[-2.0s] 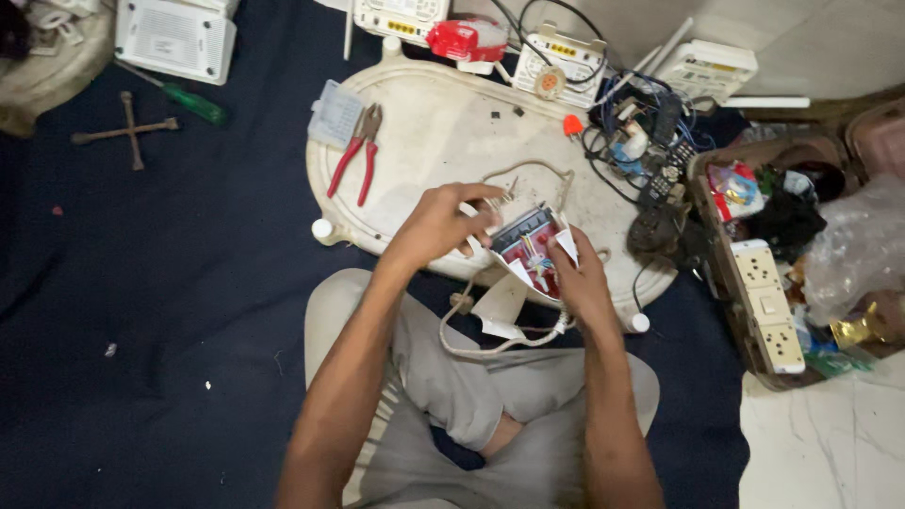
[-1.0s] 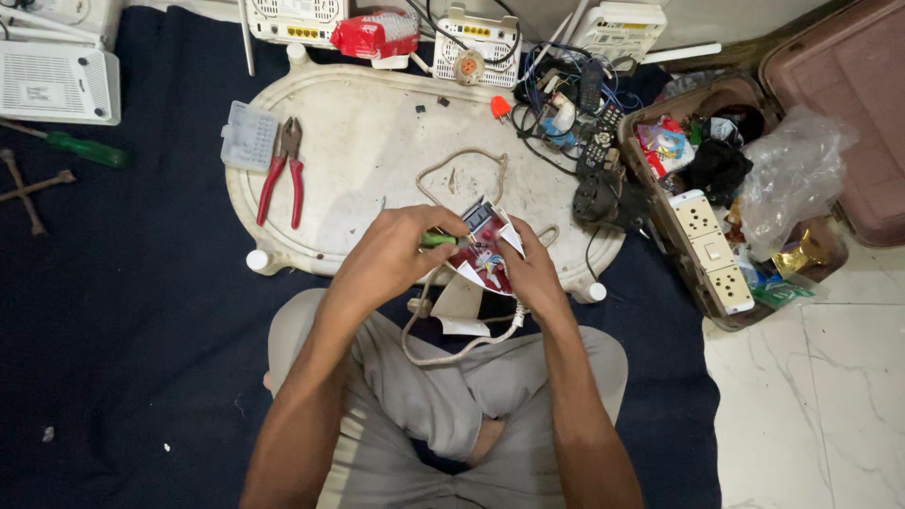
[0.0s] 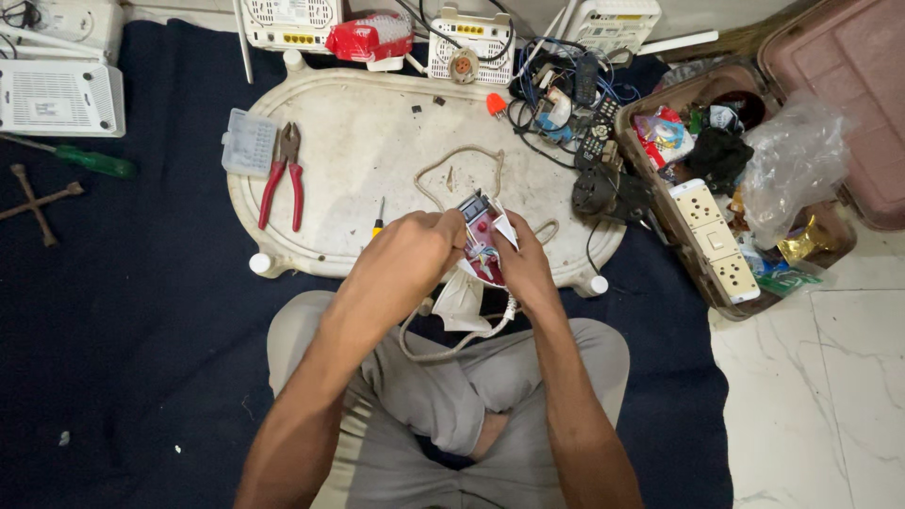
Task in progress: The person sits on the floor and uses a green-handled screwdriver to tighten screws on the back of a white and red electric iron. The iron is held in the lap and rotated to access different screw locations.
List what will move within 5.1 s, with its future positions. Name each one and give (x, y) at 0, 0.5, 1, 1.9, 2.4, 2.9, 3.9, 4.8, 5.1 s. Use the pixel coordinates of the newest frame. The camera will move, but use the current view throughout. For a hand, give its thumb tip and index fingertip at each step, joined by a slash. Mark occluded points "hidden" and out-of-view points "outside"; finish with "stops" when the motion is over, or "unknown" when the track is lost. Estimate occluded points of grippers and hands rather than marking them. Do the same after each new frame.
white and red electric iron: (484, 243) (485, 243) (495, 233) (506, 239) (506, 231) (500, 228) (497, 231) (501, 230) (490, 228)
left hand: (463, 247)/(450, 239) (452, 249)/(456, 234) (478, 257)/(487, 235) (505, 240)/(491, 221) (526, 244)/(522, 217) (508, 247)/(510, 223) (484, 239)/(501, 210) (509, 249)/(511, 205) (504, 234)/(501, 209)
right hand: (494, 232)/(495, 212) (494, 230)/(493, 211) (498, 230)/(496, 215) (524, 225)/(513, 222) (506, 234)/(505, 213) (501, 229)/(497, 217) (486, 233)/(492, 217) stops

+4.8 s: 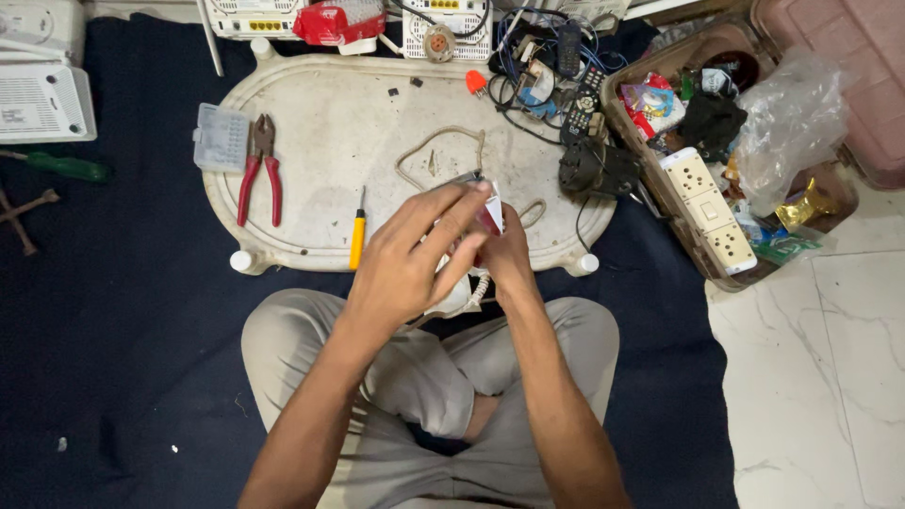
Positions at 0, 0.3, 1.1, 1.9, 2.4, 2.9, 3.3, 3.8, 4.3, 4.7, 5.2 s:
white and red electric iron: (486, 215) (475, 213) (477, 216) (471, 215) (467, 213) (479, 216) (472, 216) (465, 220) (460, 219) stops
light green-handled screwdriver: hidden hidden hidden hidden hidden hidden hidden (439, 204) (413, 204) (450, 212) (458, 214)
left hand: (483, 237)/(481, 191) (480, 221)/(474, 195) (475, 220)/(481, 187) (467, 224)/(478, 184) (476, 227)/(477, 195) (462, 226)/(471, 183) (468, 229)/(480, 185) (453, 212)/(442, 170) (434, 203)/(395, 156) (452, 225)/(437, 226) (450, 231)/(436, 224)
right hand: (473, 217)/(482, 205) (471, 220)/(481, 200) (469, 216)/(480, 198) (466, 218)/(479, 204) (467, 220)/(480, 203) (465, 223)/(476, 207) (466, 225)/(475, 209) (457, 213)/(472, 201) (455, 211)/(470, 203) (460, 216)/(474, 201) (460, 220)/(475, 200)

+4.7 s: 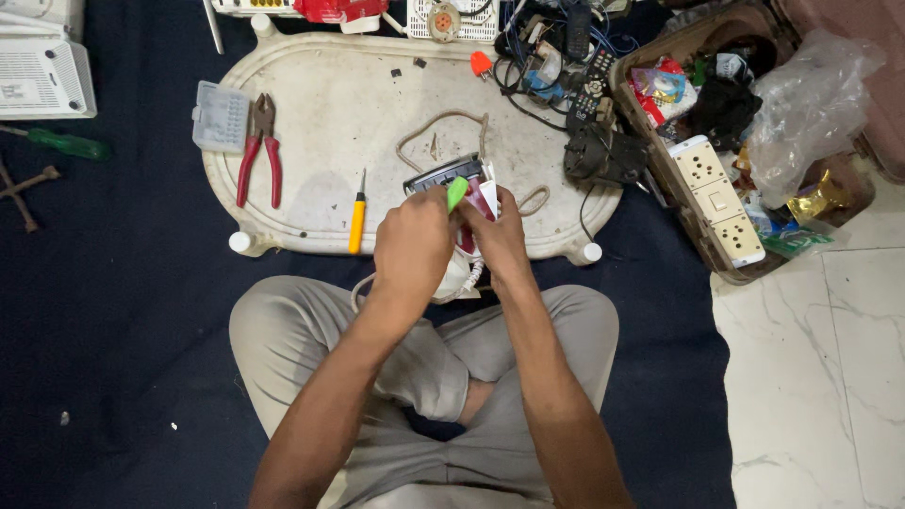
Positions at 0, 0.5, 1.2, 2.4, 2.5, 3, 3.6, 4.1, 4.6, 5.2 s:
white and red electric iron: (464, 201) (464, 197) (458, 191) (458, 212) (457, 210) (450, 216) (444, 216) stops
light green-handled screwdriver: (452, 198) (460, 199) (470, 211) (367, 230) (356, 226) (282, 197) (282, 200) (289, 197) (331, 205) (298, 200)
small white plastic clamp: hidden hidden hidden (401, 194) (384, 191) (310, 174) hidden hidden hidden hidden
left hand: (454, 212)/(438, 212) (452, 217)/(438, 209) (449, 221)/(441, 212) (376, 189)/(396, 189) (362, 183)/(375, 187) (311, 174)/(304, 181) (309, 207)/(295, 212) (297, 201)/(290, 205) (328, 218)/(327, 216) (299, 208)/(295, 208)
right hand: (463, 202)/(478, 186) (463, 206)/(479, 185) (471, 218)/(475, 192) (453, 200)/(469, 194) (453, 201)/(468, 194) (450, 205)/(464, 198) (446, 209)/(464, 197) (442, 212)/(461, 197) stops

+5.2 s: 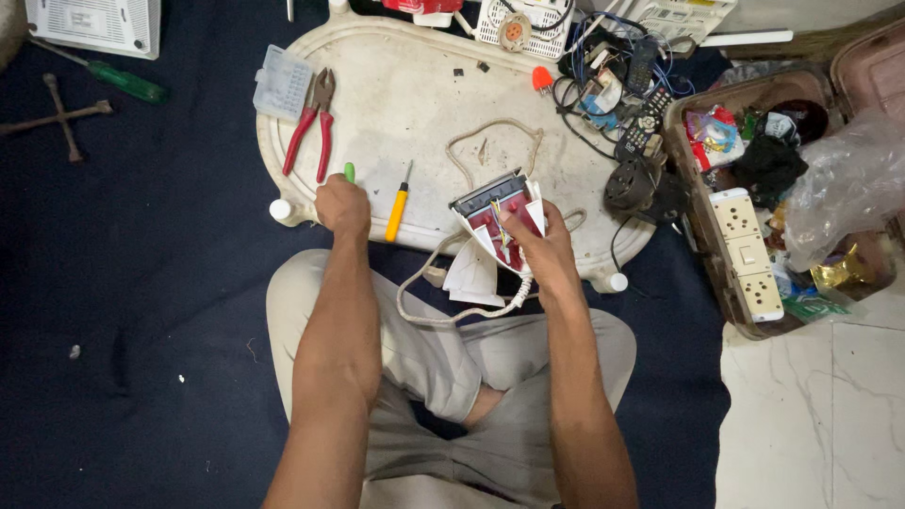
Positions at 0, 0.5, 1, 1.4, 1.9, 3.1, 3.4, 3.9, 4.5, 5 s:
white and red electric iron: (501, 222) (499, 217) (513, 215) (513, 207) (515, 209) (561, 211) (601, 223) (604, 243) (631, 240) (605, 251)
light green-handled screwdriver: (349, 175) (415, 146) (511, 212) (529, 227) (533, 229) (526, 236) (550, 275) (450, 332) (621, 322) (581, 285)
left hand: (349, 184)/(344, 183) (417, 137)/(425, 132) (522, 230)/(506, 201) (515, 230)/(515, 223) (523, 226)/(525, 222) (533, 243)/(539, 204) (570, 271)/(570, 226) (515, 291)/(527, 242) (693, 297)/(704, 245) (567, 288)/(608, 244)
right hand: (502, 215)/(520, 203) (517, 206)/(526, 200) (540, 208)/(528, 202) (545, 216)/(534, 203) (543, 218)/(536, 203) (606, 236)/(604, 202) (663, 264)/(647, 221) (681, 290)/(668, 244) (660, 284)/(625, 263) (648, 274)/(642, 235)

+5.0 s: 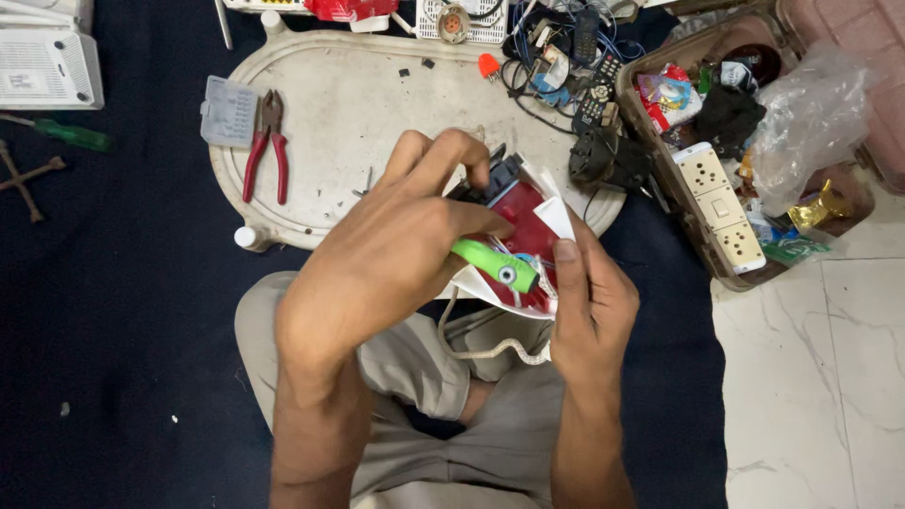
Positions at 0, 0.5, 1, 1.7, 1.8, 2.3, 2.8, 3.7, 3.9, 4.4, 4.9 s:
white and red electric iron: (516, 226) (514, 224) (503, 220) (494, 220) (492, 219) (483, 217) (478, 223) (465, 233) (468, 238) (475, 246) (517, 221)
light green-handled screwdriver: (492, 264) (491, 239) (474, 217) (468, 212) (466, 214) (452, 213) (458, 219) (394, 155) (384, 172) (395, 202) (357, 263)
left hand: (479, 269)/(511, 220) (485, 246)/(508, 204) (476, 241)/(497, 209) (464, 225)/(482, 199) (465, 225)/(485, 196) (464, 228)/(471, 201) (456, 229)/(470, 203) (412, 159)/(412, 126) (401, 171)/(388, 141) (419, 200)/(402, 184) (388, 251)/(354, 241)
right hand: (565, 243)/(558, 204) (558, 225)/(549, 187) (553, 218)/(541, 188) (529, 233)/(512, 209) (508, 238)/(509, 207) (501, 228)/(499, 217) (498, 227)/(493, 210) (465, 241)/(477, 216) (471, 247)/(486, 218) (481, 248)/(491, 235) (551, 251)/(567, 245)

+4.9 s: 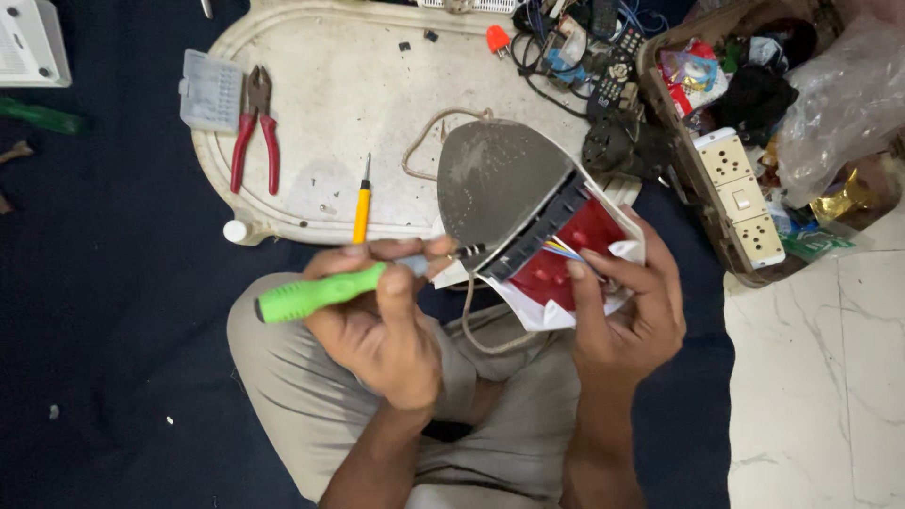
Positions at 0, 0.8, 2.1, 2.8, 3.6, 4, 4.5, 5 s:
white and red electric iron: (537, 226) (560, 230) (586, 219) (547, 199) (573, 215) (511, 211) (518, 210) (523, 213)
light green-handled screwdriver: (361, 280) (377, 320) (347, 200) (383, 247) (546, 321) (501, 297) (508, 304) (527, 266)
left hand: (396, 266)/(358, 254) (390, 319)/(343, 282) (408, 197)/(375, 141) (452, 300)/(402, 173) (602, 300)/(542, 219) (546, 279)/(490, 221) (540, 284)/(506, 228) (531, 277)/(502, 209)
right hand: (574, 261)/(593, 255) (621, 291)/(637, 282) (688, 279)/(665, 246) (602, 255)/(579, 236) (652, 254)/(705, 186) (535, 224)/(580, 135) (550, 209)/(591, 140) (540, 226)/(586, 152)

